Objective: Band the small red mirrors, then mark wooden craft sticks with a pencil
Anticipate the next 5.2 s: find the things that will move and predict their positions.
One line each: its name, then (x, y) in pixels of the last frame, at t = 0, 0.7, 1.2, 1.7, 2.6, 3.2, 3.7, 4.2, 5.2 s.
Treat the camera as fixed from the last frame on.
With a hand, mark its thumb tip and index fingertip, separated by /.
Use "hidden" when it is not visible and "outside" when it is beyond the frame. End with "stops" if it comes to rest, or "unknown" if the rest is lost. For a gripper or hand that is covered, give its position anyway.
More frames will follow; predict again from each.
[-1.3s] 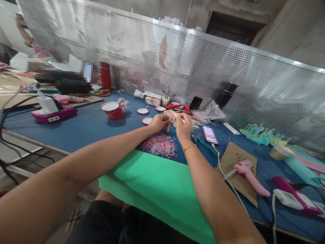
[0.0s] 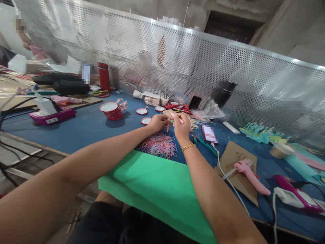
left hand: (174, 122)/(172, 121) (173, 122)/(171, 122) (172, 123)/(171, 122) (172, 123)/(171, 122) (173, 124)/(170, 124) (173, 124)/(169, 125) (171, 125)/(168, 129) (170, 125)/(171, 126) (172, 125)/(171, 124)
right hand: (176, 115)/(174, 118) (175, 115)/(173, 118) (176, 116)/(174, 119) (176, 116)/(173, 118) (174, 120)/(174, 120) (171, 121)/(173, 117) (171, 121)/(174, 117) (171, 121)/(172, 117) (180, 116)/(178, 115)

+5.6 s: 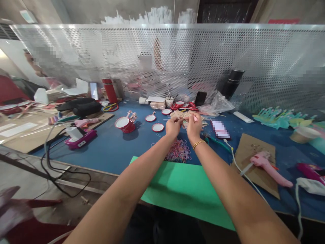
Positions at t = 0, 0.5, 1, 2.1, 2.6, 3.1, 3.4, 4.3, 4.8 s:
pink pencil: (195, 118) (192, 119) (191, 120) (187, 121) stops
right hand: (191, 115)/(190, 115) (191, 115)/(186, 115) (187, 117)/(186, 117) (184, 118)/(182, 119) stops

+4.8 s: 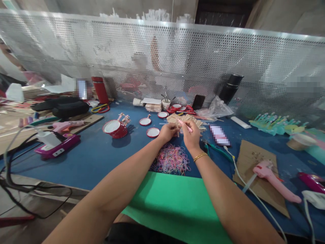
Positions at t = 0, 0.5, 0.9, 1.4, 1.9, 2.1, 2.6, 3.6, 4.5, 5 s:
pink pencil: (187, 127) (186, 127) (186, 127) (188, 126) (186, 126) (188, 126) (187, 126) (189, 125) (198, 123) (203, 117)
wooden craft stick: (178, 130) (178, 130) (178, 130) (178, 130) (178, 130) (178, 130) (178, 130) (178, 130) (176, 130) (172, 123)
left hand: (182, 129)/(179, 131) (182, 129)/(179, 131) (182, 129)/(180, 130) (182, 129)/(178, 131) (182, 130)/(179, 131) (181, 130)/(179, 131) (181, 129)/(179, 131) (181, 129)/(180, 130) (180, 126)/(178, 128) (175, 124)/(175, 125)
right hand: (183, 123)/(182, 124) (182, 124)/(180, 124) (183, 123)/(181, 124) (184, 122)/(182, 124) (183, 123)/(181, 124) (185, 122)/(183, 124) (184, 122)/(182, 124) (185, 122)/(183, 124) (195, 120)/(191, 121) (201, 122)/(207, 112)

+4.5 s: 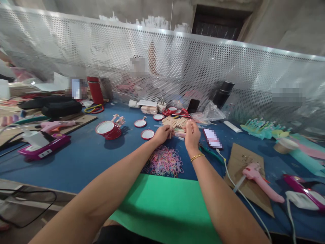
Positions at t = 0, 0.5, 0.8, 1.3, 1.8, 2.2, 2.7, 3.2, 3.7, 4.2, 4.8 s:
pink pencil: (191, 127) (197, 121) (183, 129) (184, 128) (178, 127) (172, 130) (173, 129) (175, 129) (180, 133) (180, 138) (180, 138)
wooden craft stick: (171, 133) (167, 126) (166, 125) (166, 125) (160, 123) (158, 123) (162, 124) (164, 124) (162, 124) (166, 126) (170, 127)
left hand: (175, 129)/(173, 131) (170, 127)/(170, 128) (170, 124)/(171, 127) (175, 126)/(173, 128) (168, 122)/(167, 126) (165, 121)/(163, 127) (171, 123)/(169, 126) (174, 122)/(172, 126) (169, 125)/(166, 125) (170, 127)/(171, 128) (173, 127)/(174, 130)
right hand: (189, 123)/(185, 124) (195, 126)/(200, 116) (181, 135)/(183, 135) (179, 131)/(180, 134) (176, 128)/(172, 128) (173, 130)/(172, 136) (176, 130)/(174, 135) (178, 130)/(175, 134) (183, 134)/(182, 134) (189, 136)/(185, 135) (188, 138)/(184, 137)

